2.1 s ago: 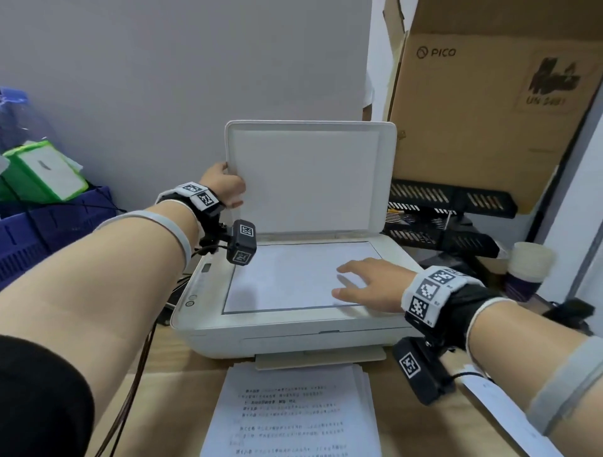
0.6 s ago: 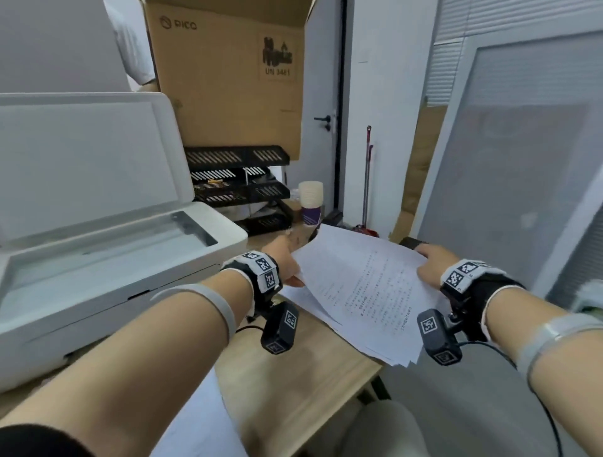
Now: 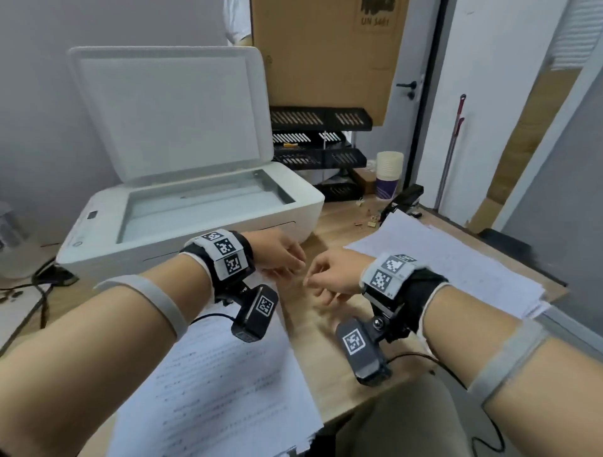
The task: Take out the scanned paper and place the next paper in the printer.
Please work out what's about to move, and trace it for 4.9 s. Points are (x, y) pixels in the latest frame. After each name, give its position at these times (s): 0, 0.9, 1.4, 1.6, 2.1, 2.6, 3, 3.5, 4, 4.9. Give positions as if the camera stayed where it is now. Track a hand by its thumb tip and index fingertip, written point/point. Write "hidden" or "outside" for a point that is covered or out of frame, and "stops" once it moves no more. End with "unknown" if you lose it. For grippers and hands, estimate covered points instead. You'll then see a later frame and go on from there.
white printer cover: (174, 113) (174, 113) (174, 113) (174, 113) (174, 113) (174, 113) (174, 113) (174, 113) (185, 105) (151, 179)
paper sheet with dense text: (217, 382) (217, 393) (222, 310) (193, 211) (186, 149) (199, 195) (200, 195) (200, 196) (184, 198) (184, 198)
left hand: (303, 266)/(303, 264) (223, 305)/(226, 259) (175, 213)/(174, 215) (108, 137)/(122, 140) (103, 153)/(107, 150) (154, 222)/(157, 221) (149, 226)/(161, 225) (150, 220)/(157, 219) (116, 124)/(66, 90) (86, 205)/(88, 193)
right hand: (306, 282)/(308, 286) (264, 310)/(269, 310) (244, 256)/(251, 250) (265, 164)/(269, 175) (273, 134)/(256, 132) (267, 199)/(267, 197) (271, 200)/(269, 201) (267, 197)/(266, 194) (198, 133)/(190, 115) (189, 186)/(181, 183)

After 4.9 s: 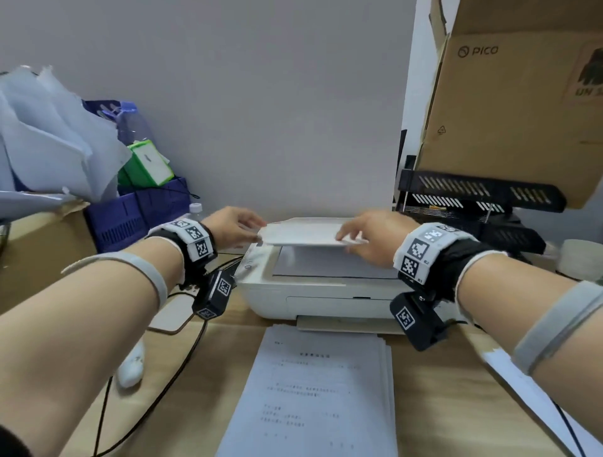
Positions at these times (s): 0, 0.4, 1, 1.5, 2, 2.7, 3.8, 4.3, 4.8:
white printer cover: (316, 231) (353, 250) (356, 254) stops
left hand: (263, 239)/(266, 230) (246, 263)/(260, 254) (237, 270)/(258, 252) (244, 266)/(256, 250) (241, 271)/(253, 251) (241, 267)/(253, 250) (242, 264)/(253, 250) (241, 266)/(254, 251) (241, 259)/(255, 251)
right hand: (345, 244)/(337, 238) (336, 265)/(334, 260) (339, 266)/(334, 257) (339, 267)/(334, 258) (339, 268)/(334, 259) (338, 269)/(334, 259) (333, 277)/(335, 260) (332, 276)/(333, 256) (332, 275)/(330, 258)

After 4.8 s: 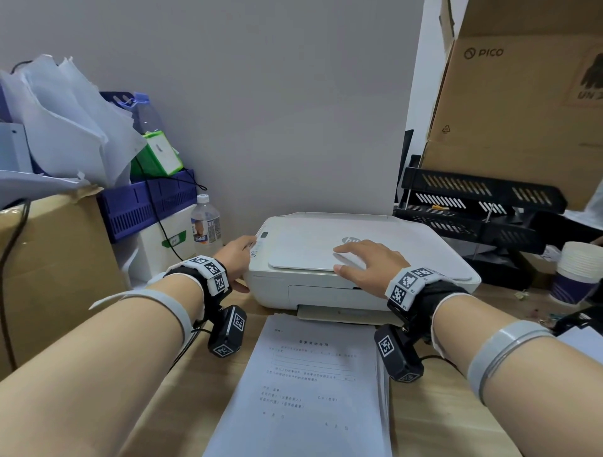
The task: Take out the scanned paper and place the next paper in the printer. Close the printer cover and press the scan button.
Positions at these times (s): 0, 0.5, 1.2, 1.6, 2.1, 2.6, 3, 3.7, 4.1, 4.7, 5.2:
white printer cover: (358, 245) (343, 231) (361, 167) stops
paper sheet with dense text: hidden (330, 246) (330, 246) (330, 246) (339, 252) (460, 216) outside outside stops
paper form with sparse text: (304, 388) (304, 388) (304, 388) (304, 388) (304, 388) (304, 388) (304, 388) (304, 388) (304, 432) (313, 439) (371, 354)
left hand: (247, 247)/(260, 240) (254, 252)/(262, 236) (300, 179)/(292, 169) (306, 184)/(294, 168) (317, 221)/(322, 222) (395, 169)/(399, 193) (541, 306)/(547, 279) (496, 345)/(510, 338) (358, 349)/(372, 336) (356, 354)/(383, 332) (361, 272)/(363, 266)
right hand: (335, 264)/(334, 249) (336, 250)/(342, 248) (342, 211)/(346, 199) (347, 253)/(357, 243) (381, 282)/(370, 251) (560, 231)/(542, 226) outside (510, 367)/(507, 375) (359, 377)/(391, 390) (381, 380)/(386, 382) (422, 331)/(427, 326)

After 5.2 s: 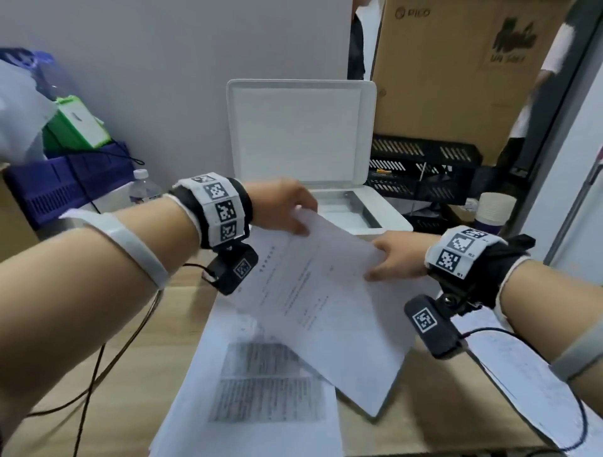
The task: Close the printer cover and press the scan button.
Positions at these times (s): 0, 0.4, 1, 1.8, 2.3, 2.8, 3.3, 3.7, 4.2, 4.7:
white printer cover: (301, 133) (301, 133) (301, 133) (301, 133) (302, 132) (273, 167) (303, 205) (308, 208) stops
paper form with sparse text: (325, 306) (314, 153) (303, 210) (296, 210) stops
left hand: (307, 230)/(309, 224) (261, 95)/(272, 91) (266, 221)/(266, 224) (255, 183)/(254, 187) (250, 147)/(229, 132) (233, 184)/(237, 177) (201, 218)/(214, 211) (200, 214)/(211, 214) (196, 216)/(212, 217) (196, 217)/(208, 207)
right hand: (364, 276)/(368, 272) (389, 111)/(365, 109) (341, 221)/(350, 227) (331, 196)/(337, 192) (303, 155)/(305, 134) (290, 163)/(290, 157) (286, 217)/(289, 217) (289, 220)/(287, 212) stops

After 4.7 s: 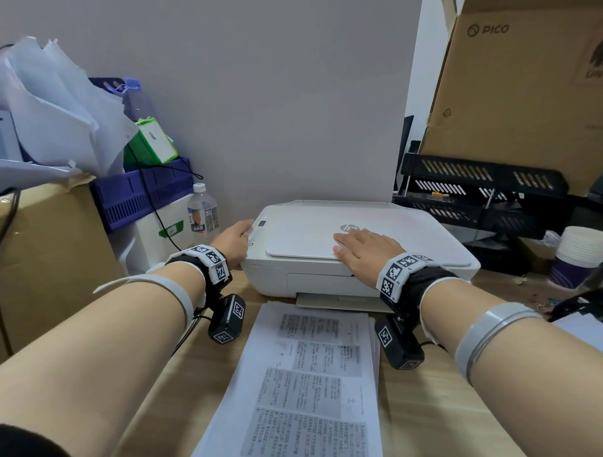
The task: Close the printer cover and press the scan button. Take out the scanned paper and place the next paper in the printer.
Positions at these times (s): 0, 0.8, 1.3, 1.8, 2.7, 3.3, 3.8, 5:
white printer cover: (357, 233) (357, 233) (357, 233) (357, 233) (357, 233) (362, 162) (355, 151) (364, 149)
paper form with sparse text: (344, 233) (344, 233) (344, 233) (344, 233) (344, 233) (344, 233) (344, 233) (456, 222)
left hand: (245, 233)/(256, 223) (244, 232)/(254, 226) (243, 232)/(255, 226) (245, 231)/(255, 225) (250, 232)/(251, 215) (292, 159)/(290, 164) (301, 165)/(298, 157) (394, 193)/(399, 182)
right hand: (337, 247)/(336, 236) (338, 246)/(336, 236) (339, 246)/(336, 235) (338, 245)/(336, 235) (336, 256)/(333, 243) (366, 147)/(364, 135) (359, 231)/(367, 220) (537, 235)/(533, 219)

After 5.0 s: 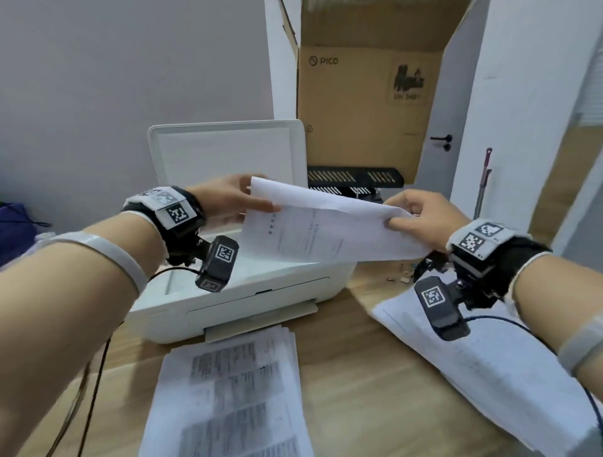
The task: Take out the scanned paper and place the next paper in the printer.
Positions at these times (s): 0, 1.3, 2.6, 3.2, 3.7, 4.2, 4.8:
white printer cover: (231, 155) (231, 155) (231, 155) (231, 155) (231, 155) (231, 155) (234, 168)
paper form with sparse text: (330, 226) (486, 343) hidden hidden hidden hidden hidden
paper sheet with gray text blocks: (226, 400) (234, 445) (259, 319) (243, 195) (248, 253) (248, 253) (241, 254)
left hand: (276, 209)/(280, 197) (289, 338)/(295, 332) (209, 256)/(211, 246) (165, 188)/(162, 185) (165, 281)/(194, 275) (173, 280)/(191, 271) (182, 189)/(160, 172)
right hand: (388, 223)/(383, 211) (292, 380)/(311, 383) (309, 304)/(312, 305) (311, 172)/(296, 168) (292, 259)/(304, 262) (294, 256)/(301, 256) (247, 195)/(247, 177)

